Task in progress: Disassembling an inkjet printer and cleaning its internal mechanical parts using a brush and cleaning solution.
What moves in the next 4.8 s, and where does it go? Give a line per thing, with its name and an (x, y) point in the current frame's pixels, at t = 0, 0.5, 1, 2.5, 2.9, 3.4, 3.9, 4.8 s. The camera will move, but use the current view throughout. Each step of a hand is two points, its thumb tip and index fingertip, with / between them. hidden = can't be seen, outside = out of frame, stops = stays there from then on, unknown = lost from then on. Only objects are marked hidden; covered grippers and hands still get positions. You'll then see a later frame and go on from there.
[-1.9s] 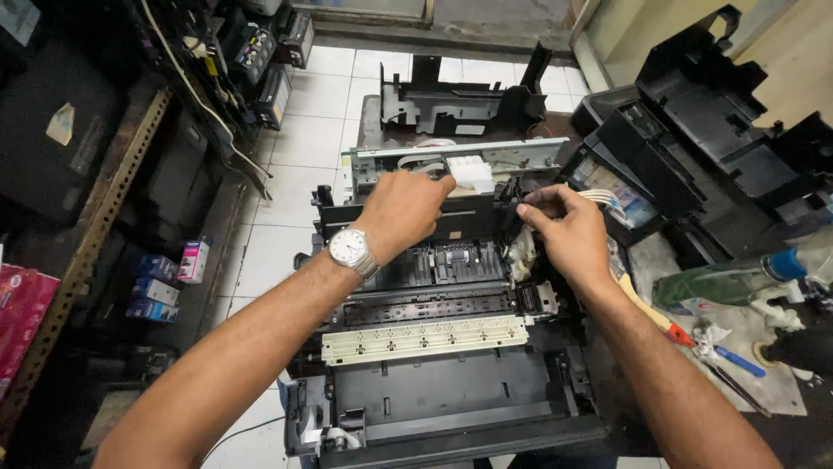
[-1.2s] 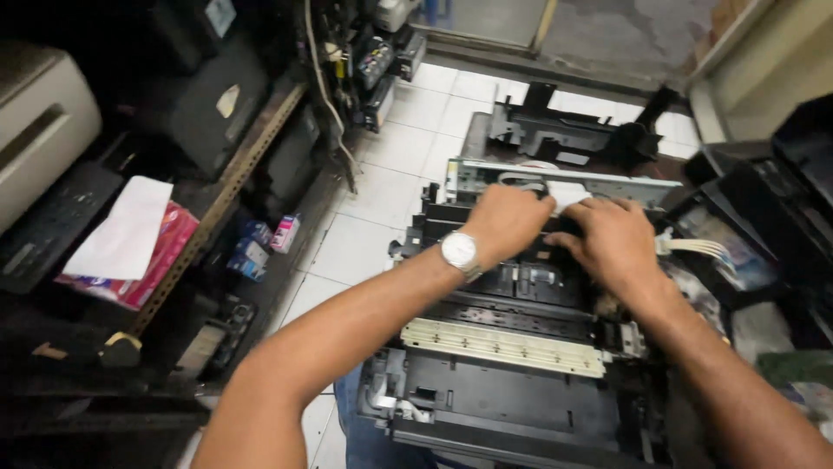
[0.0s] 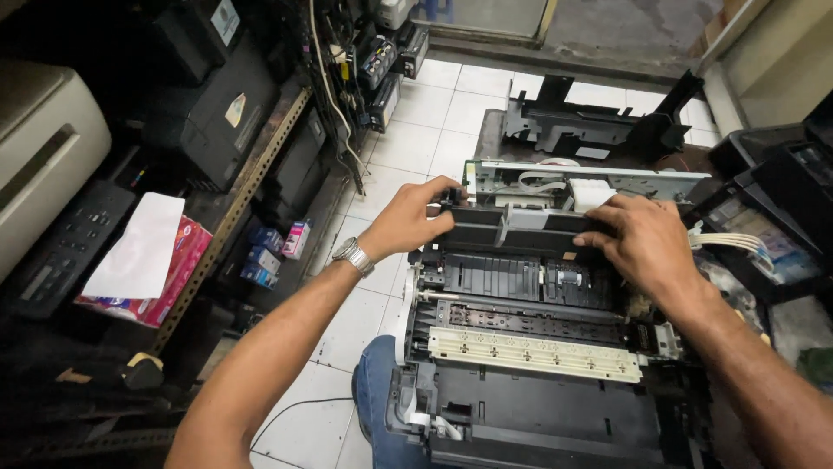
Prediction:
left hand: (448, 215)/(465, 199) (453, 210)/(463, 191) (460, 217)/(464, 191) (448, 212)/(459, 184) stops
right hand: (575, 243)/(588, 211) (576, 243)/(589, 213) (581, 242)/(587, 224) (476, 216)/(482, 208) (479, 218)/(485, 210) (479, 217)/(485, 213) (483, 216)/(486, 211) (483, 212)/(483, 203)

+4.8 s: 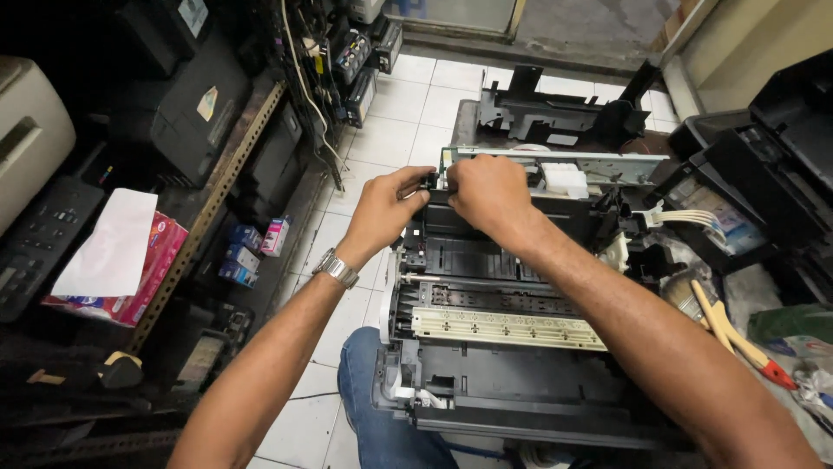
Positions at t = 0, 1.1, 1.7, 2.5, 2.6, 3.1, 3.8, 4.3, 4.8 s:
left hand: (425, 194)/(432, 166) (451, 215)/(449, 181) (449, 217)/(451, 184) (449, 216)/(454, 182) (451, 216)/(455, 181) (451, 213)/(455, 183) (456, 217)/(446, 156) stops
right hand: (460, 196)/(459, 188) (470, 203)/(468, 181) (564, 233)/(560, 199) (564, 234)/(563, 198) (570, 237)/(565, 194) (563, 229)/(560, 196) (579, 320)/(575, 307) (566, 315)/(569, 302) (573, 318)/(572, 303)

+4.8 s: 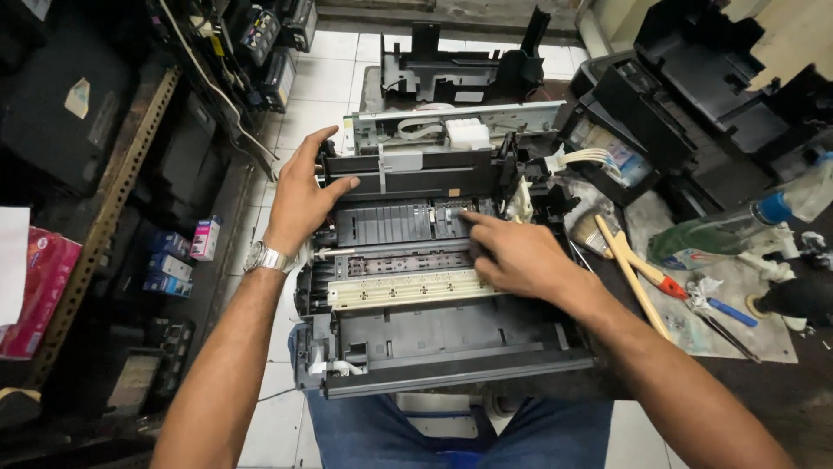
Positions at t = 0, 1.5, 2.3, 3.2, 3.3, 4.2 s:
right hand: (481, 266)/(481, 253) (508, 199)/(521, 146) (507, 192)/(519, 149) (504, 193)/(518, 148) (507, 196)/(519, 149) (697, 374)/(681, 385)

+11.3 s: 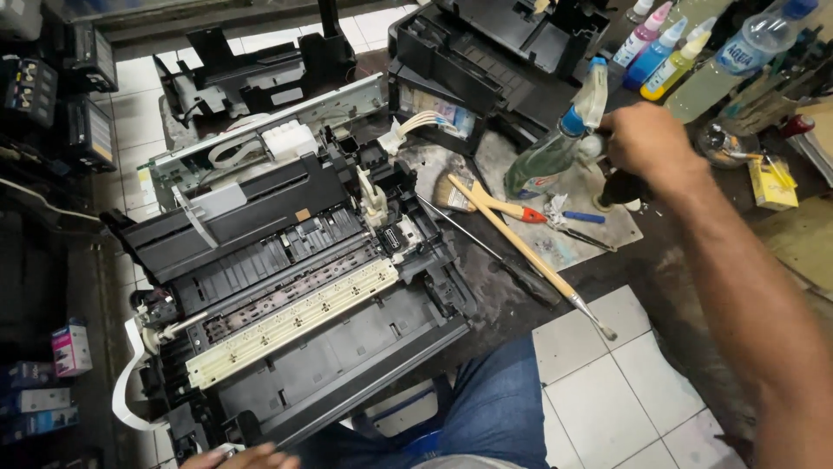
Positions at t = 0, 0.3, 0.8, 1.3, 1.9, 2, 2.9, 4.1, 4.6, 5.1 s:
white pickup roller shaft with grey rubber wheel: (592, 150) (670, 97) (669, 153) (636, 204) (536, 256) (532, 238) (516, 222) (536, 213) (527, 212) (526, 212)
right hand: (608, 149)/(607, 145) (662, 112)/(671, 78) (659, 160)/(679, 146) (625, 211)/(641, 195) (553, 264)/(545, 244) (550, 264)/(548, 245) (572, 327)/(575, 308) (572, 239)/(579, 236) (587, 204)/(592, 202) (618, 204)/(638, 196)

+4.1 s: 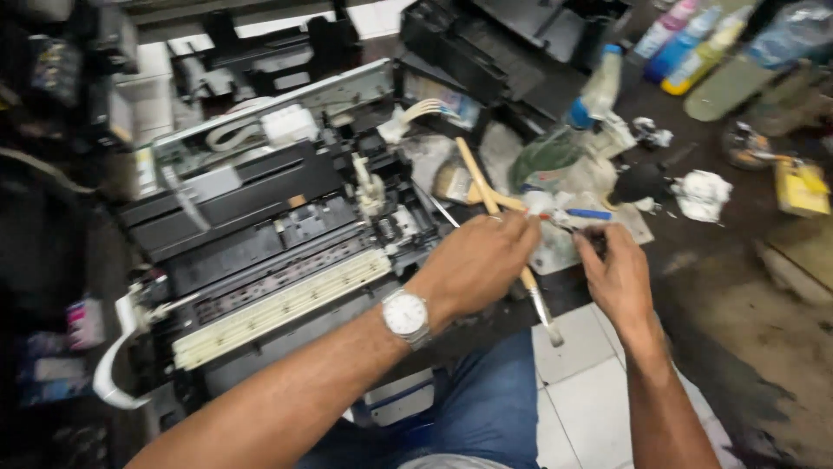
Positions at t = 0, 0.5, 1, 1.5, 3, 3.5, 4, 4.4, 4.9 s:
white pickup roller shaft with grey rubber wheel: (536, 208) (527, 207) (525, 207) (522, 202) (502, 193) (506, 198) (492, 189) (503, 195) (517, 185)
black rubber air blower bulb: (640, 182) (640, 182) (645, 185) (718, 143) stops
spray bottle of green cleaner: (557, 147) (557, 147) (557, 147) (557, 147) (559, 147) (563, 149) (659, 118) (593, 151) (602, 151)
left hand: (512, 254)/(533, 224) (504, 256)/(526, 215) (502, 254)/(524, 212) (502, 247)/(521, 209) (488, 208)/(487, 171) (492, 201)/(496, 158) (485, 179)/(475, 155) (500, 186)/(487, 152) (494, 177)/(500, 146)
right hand: (577, 238)/(585, 234) (595, 201)/(601, 199) (628, 202)/(649, 195) (680, 148)/(736, 135) (541, 130)/(589, 86) (546, 114)/(574, 76) (660, 75)/(673, 56) (585, 109)/(626, 95) (559, 253)/(590, 206)

